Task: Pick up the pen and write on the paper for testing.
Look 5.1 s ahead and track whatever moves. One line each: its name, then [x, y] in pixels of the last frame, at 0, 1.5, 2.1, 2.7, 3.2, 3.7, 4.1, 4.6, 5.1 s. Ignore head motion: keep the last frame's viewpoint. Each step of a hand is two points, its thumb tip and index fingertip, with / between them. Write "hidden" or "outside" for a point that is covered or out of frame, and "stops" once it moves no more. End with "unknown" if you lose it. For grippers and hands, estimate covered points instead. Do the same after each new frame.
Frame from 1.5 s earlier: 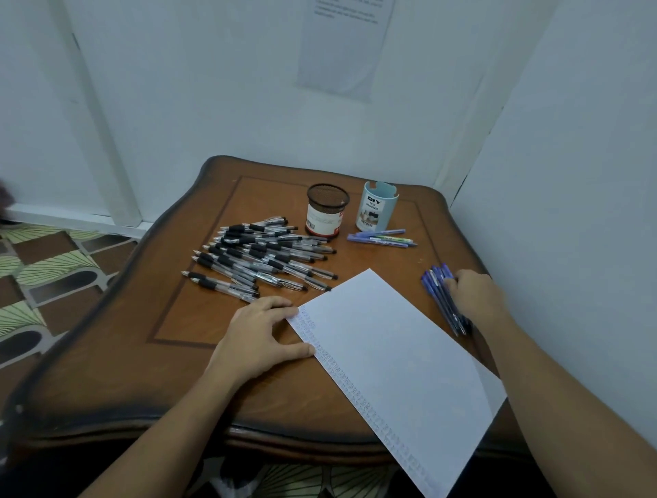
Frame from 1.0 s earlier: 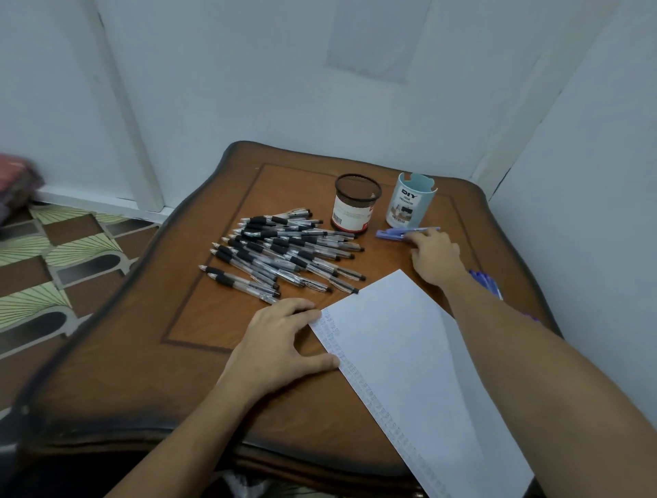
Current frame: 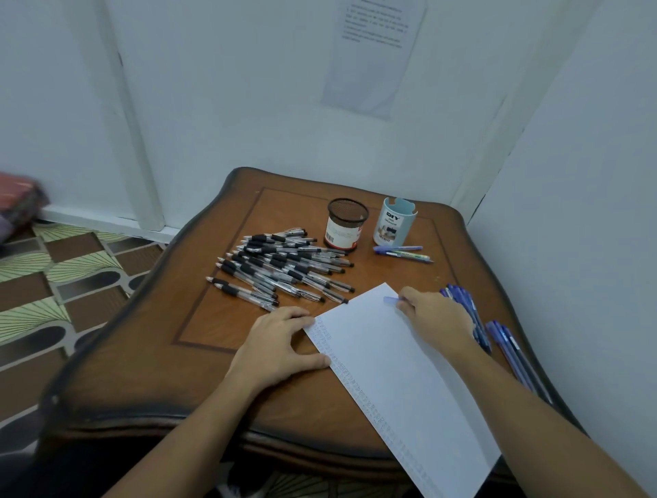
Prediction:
light blue ballpoint pen: [400, 302] [365, 321] [364, 320] [365, 320] [367, 320] [386, 304] [402, 310] [375, 335] [393, 330]
translucent blue pen cap: [391, 300] [388, 300] [388, 300] [388, 300] [388, 300] [390, 298] [390, 297] [331, 325] [322, 326]
left hand: [334, 356]/[317, 312] [331, 355]/[316, 312] [332, 356]/[316, 313] [332, 355]/[316, 313] [331, 356]/[316, 314] [332, 356]/[316, 314] [332, 355]/[317, 313] [329, 343]/[321, 300] [313, 324]/[320, 317]
right hand: [399, 294]/[406, 303] [338, 327]/[351, 335] [338, 329]/[351, 336] [340, 327]/[353, 334] [340, 327]/[354, 333] [363, 291]/[360, 301] [383, 301]/[386, 289] [344, 329]/[355, 323] [368, 312]/[350, 311]

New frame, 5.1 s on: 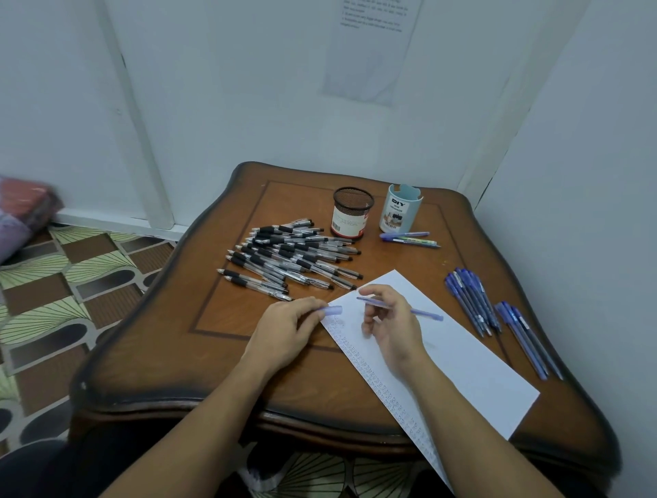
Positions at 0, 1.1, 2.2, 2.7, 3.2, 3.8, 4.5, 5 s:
light blue ballpoint pen: [400, 308] [361, 305] [492, 300] hidden hidden hidden hidden hidden
blue retractable pen: [410, 240] [410, 240] [410, 240] [409, 239] [403, 255] [401, 264] [373, 287] [377, 302]
left hand: [323, 310]/[330, 303] [320, 308]/[327, 302] [332, 322]/[330, 311] stops
right hand: [376, 296]/[359, 296] [367, 294]/[343, 297] [494, 296]/[494, 295] [430, 249]/[420, 237] [404, 251]/[407, 255] [410, 227]/[403, 265] [381, 273]/[357, 285] [350, 300]/[346, 303]

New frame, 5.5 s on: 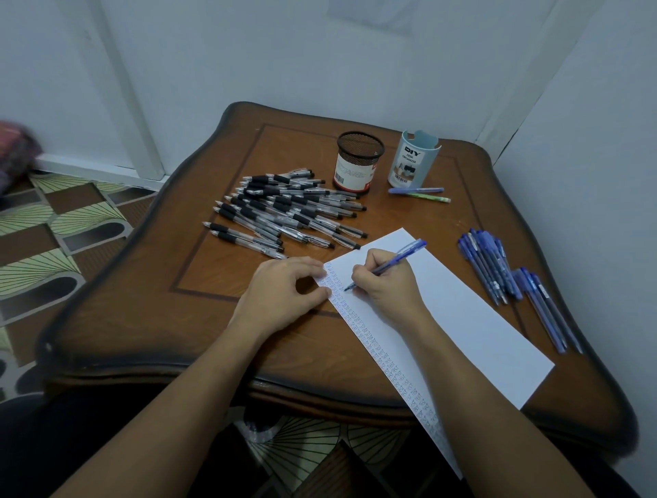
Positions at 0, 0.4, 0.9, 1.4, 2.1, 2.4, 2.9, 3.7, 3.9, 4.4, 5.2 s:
blue retractable pen: [385, 266] [382, 267] [382, 266] [384, 266] [384, 265] [411, 250] [408, 255] [455, 244] [465, 242] [488, 237] [488, 237]
light blue ballpoint pen: [416, 191] [416, 191] [416, 191] [416, 191] [416, 191] [416, 191] [416, 191] [416, 191] [416, 191] [398, 186] [414, 198]
green pen: [427, 197] [427, 197] [427, 197] [427, 197] [427, 197] [427, 197] [427, 197] [427, 197] [427, 197] [402, 184] [452, 250]
translucent blue pen cap: [398, 191] [398, 191] [398, 191] [398, 191] [398, 191] [398, 191] [398, 191] [398, 191] [398, 191] [381, 185] [402, 191]
right hand: [352, 270]/[368, 282] [351, 271]/[369, 283] [351, 269]/[367, 282] [352, 267]/[368, 281] [356, 267]/[372, 281] [390, 239]/[384, 261] [409, 233]/[393, 246] [474, 218]/[473, 206] [442, 200]/[433, 185] [409, 187]/[405, 179] [410, 193]/[409, 196]

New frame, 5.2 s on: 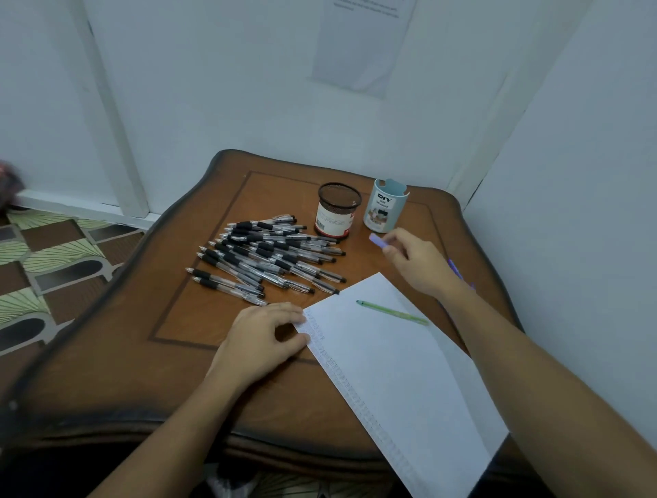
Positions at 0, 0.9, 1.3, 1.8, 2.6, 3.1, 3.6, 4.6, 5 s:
light blue ballpoint pen: [388, 247] [399, 310] [409, 318] [408, 296] [368, 321] stops
translucent blue pen cap: [377, 241] [382, 302] [389, 310] [395, 314] stops
right hand: [385, 243]/[384, 244] [393, 301]/[398, 309] [401, 306]/[401, 282] [393, 297]/[392, 291] [331, 321]/[335, 321] [336, 327]/[349, 336] stops

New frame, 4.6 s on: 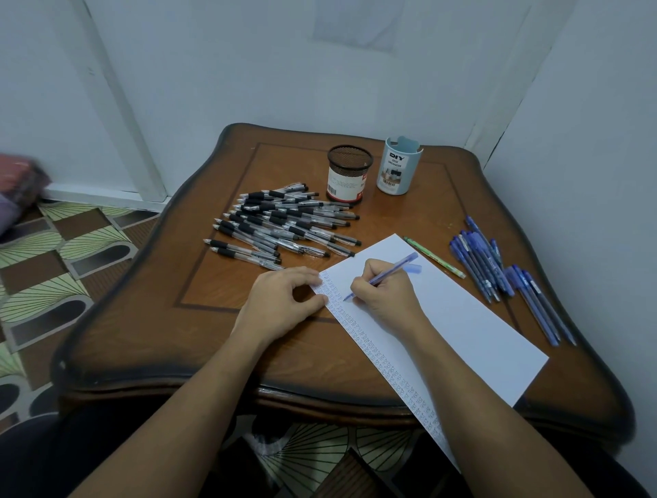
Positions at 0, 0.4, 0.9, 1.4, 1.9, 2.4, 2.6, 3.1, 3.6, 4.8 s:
light blue ballpoint pen: [381, 277] [383, 276] [397, 266] [399, 273] [413, 275] [382, 282] [398, 279] [387, 280] [363, 283] [510, 265]
translucent blue pen cap: [412, 268] [412, 268] [403, 268] [394, 269] [385, 269] [333, 289] [334, 290] [330, 279] [329, 281] hidden
left hand: [327, 292]/[321, 276] [327, 292]/[322, 275] [327, 292]/[322, 275] [327, 294]/[323, 279] [325, 293]/[324, 273] [327, 296]/[328, 279] [322, 290]/[324, 281] [318, 281]/[319, 271] [315, 282]/[314, 273] [329, 298]/[322, 278]
right hand: [354, 284]/[365, 293] [355, 284]/[365, 293] [370, 265]/[371, 277] [371, 263]/[362, 265] [390, 269]/[386, 269] [340, 297]/[354, 280] [361, 265]/[350, 269] [367, 272]/[373, 281] [377, 266]/[346, 276] [512, 265]/[511, 262]

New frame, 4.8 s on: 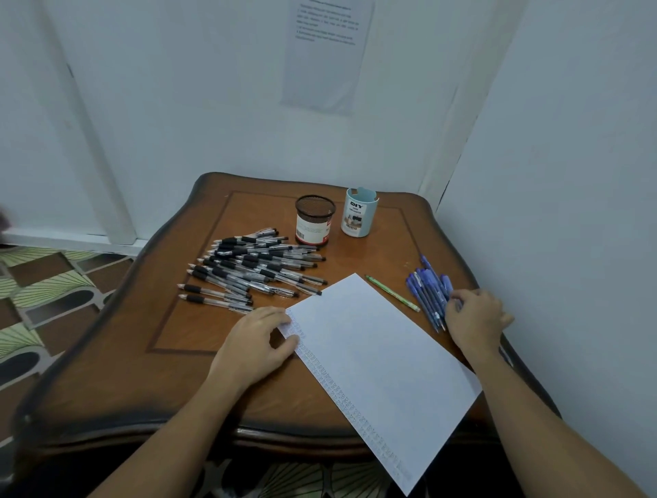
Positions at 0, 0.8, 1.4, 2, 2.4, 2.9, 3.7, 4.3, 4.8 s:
green pen: [393, 294] [375, 259] [343, 303] [331, 312] [333, 311] [333, 312] [348, 302] [317, 306] [187, 309]
left hand: [297, 336]/[290, 317] [305, 341]/[291, 308] [308, 345]/[290, 304] [308, 348]/[290, 308] [309, 348]/[290, 309] [309, 348]/[290, 308] [309, 345]/[290, 305] [298, 337]/[288, 305] [109, 356]/[106, 319]
right hand: [456, 298]/[455, 295] [372, 269]/[368, 264] [309, 301]/[321, 307] [305, 323]/[323, 327] [309, 322]/[325, 325] [309, 322]/[326, 326] [323, 306]/[328, 314] [310, 290]/[303, 302] [168, 299]/[183, 315]

